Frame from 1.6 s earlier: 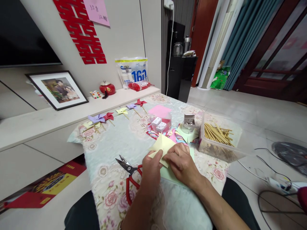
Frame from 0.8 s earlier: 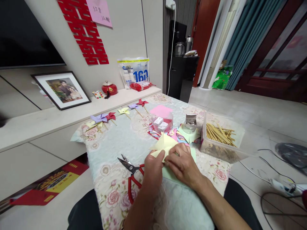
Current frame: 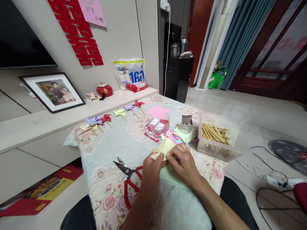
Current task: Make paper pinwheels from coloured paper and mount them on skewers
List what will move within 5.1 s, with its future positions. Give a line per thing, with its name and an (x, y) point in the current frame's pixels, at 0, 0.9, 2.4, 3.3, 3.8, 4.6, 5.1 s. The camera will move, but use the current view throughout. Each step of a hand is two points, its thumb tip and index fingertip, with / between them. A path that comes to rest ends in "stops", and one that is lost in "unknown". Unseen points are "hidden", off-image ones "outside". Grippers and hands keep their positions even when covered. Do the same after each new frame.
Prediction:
yellow paper pinwheel: (164, 149) (166, 151) (173, 157) (171, 155) (168, 156) (163, 153) (165, 152)
left hand: (167, 153)/(165, 153) (168, 155)/(169, 153) (175, 162)/(174, 160) (173, 158)/(172, 151) (170, 156)/(169, 149) (166, 154)/(165, 148) (169, 156)/(168, 150)
right hand: (168, 155)/(170, 160) (171, 154)/(173, 160) (175, 162)/(173, 135) (171, 155)/(174, 134) (177, 148)/(179, 133) (170, 163)/(164, 165) (167, 162)/(171, 166)

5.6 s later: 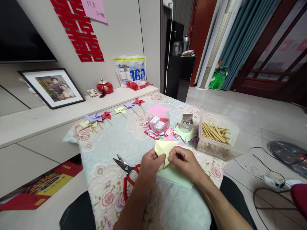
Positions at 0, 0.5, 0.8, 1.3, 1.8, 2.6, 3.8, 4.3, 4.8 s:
yellow paper pinwheel: (166, 151) (165, 151) (165, 151) (165, 151) (165, 151) (165, 151) (174, 164) (173, 165) (173, 156)
left hand: (169, 156)/(169, 150) (169, 155)/(169, 149) (169, 155)/(168, 149) (169, 156)/(168, 150) (169, 156)/(168, 150) (169, 156)/(168, 151) (176, 167)/(178, 165) (175, 171)/(178, 166) (164, 152)/(168, 155)
right hand: (169, 157)/(171, 162) (171, 158)/(173, 163) (171, 158)/(173, 162) (172, 159)/(173, 163) (172, 158)/(173, 163) (171, 158)/(173, 163) (181, 155)/(177, 134) (178, 169)/(167, 142) (174, 157)/(175, 133)

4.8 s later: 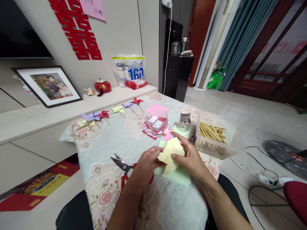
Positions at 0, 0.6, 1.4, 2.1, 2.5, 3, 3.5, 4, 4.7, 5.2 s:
yellow paper pinwheel: (171, 154) (166, 152) (161, 153) (160, 153) (161, 155) stops
left hand: (161, 150)/(166, 154) (169, 154)/(164, 155) (162, 152)/(162, 148) (164, 153)/(163, 151) (165, 155)/(164, 152) (167, 157)/(166, 155) stops
right hand: (172, 156)/(172, 132) (166, 152)/(170, 136) (171, 155)/(164, 156) (168, 160)/(164, 163) (168, 163)/(162, 165) (166, 167)/(162, 171) (166, 161)/(168, 166) (169, 157)/(170, 162) stops

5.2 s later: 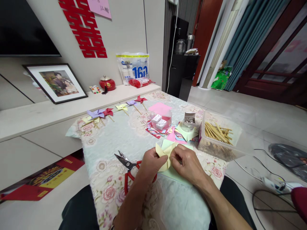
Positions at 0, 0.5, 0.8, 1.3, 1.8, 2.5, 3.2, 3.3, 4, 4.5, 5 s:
yellow paper pinwheel: (166, 155) (166, 155) (166, 155) (174, 168) (174, 168) (170, 152) (168, 153) (168, 153) (166, 154) stops
left hand: (170, 157)/(168, 155) (170, 157)/(169, 154) (171, 158)/(171, 155) (173, 169)/(177, 165) (174, 170)/(175, 164) (173, 156)/(169, 151) (172, 154)/(169, 151) (171, 154)/(169, 151) (165, 152)/(164, 151) (167, 151)/(165, 149) (167, 153)/(167, 151)
right hand: (174, 157)/(174, 162) (175, 158)/(173, 162) (173, 156)/(173, 158) (175, 168)/(169, 141) (179, 168)/(167, 144) (174, 152)/(178, 133) (170, 153)/(171, 138) (170, 153)/(170, 140) (176, 150)/(176, 136) (176, 156)/(168, 159) (171, 158)/(170, 161)

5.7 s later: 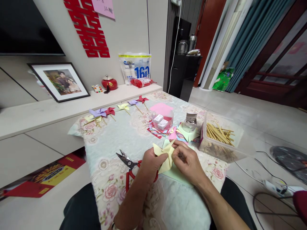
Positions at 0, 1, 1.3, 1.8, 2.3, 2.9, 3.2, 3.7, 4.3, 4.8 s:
right hand: (174, 155)/(174, 160) (174, 156)/(175, 161) (175, 156)/(175, 161) (175, 156)/(176, 161) (179, 147)/(177, 143) (196, 120)/(196, 125) (189, 121)/(190, 119) stops

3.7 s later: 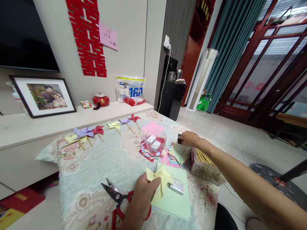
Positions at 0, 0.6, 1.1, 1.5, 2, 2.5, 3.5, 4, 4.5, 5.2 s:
yellow paper pinwheel: (161, 178) (161, 179) (161, 178) (158, 175) (153, 169) (153, 168) (153, 169) (153, 169) (154, 171) (155, 174)
left hand: (163, 178)/(163, 177) (163, 178)/(162, 176) (163, 178)/(163, 176) (161, 174)/(161, 172) (154, 171)/(153, 171) (154, 170)/(154, 172) unknown
right hand: (182, 143)/(182, 140) (180, 145)/(180, 141) (181, 143)/(181, 140) (183, 144)/(184, 146) (165, 179)/(167, 179) (160, 178)/(163, 180) (161, 175)/(162, 180) (164, 175)/(164, 176) (165, 175)/(165, 178) (169, 176)/(167, 183)

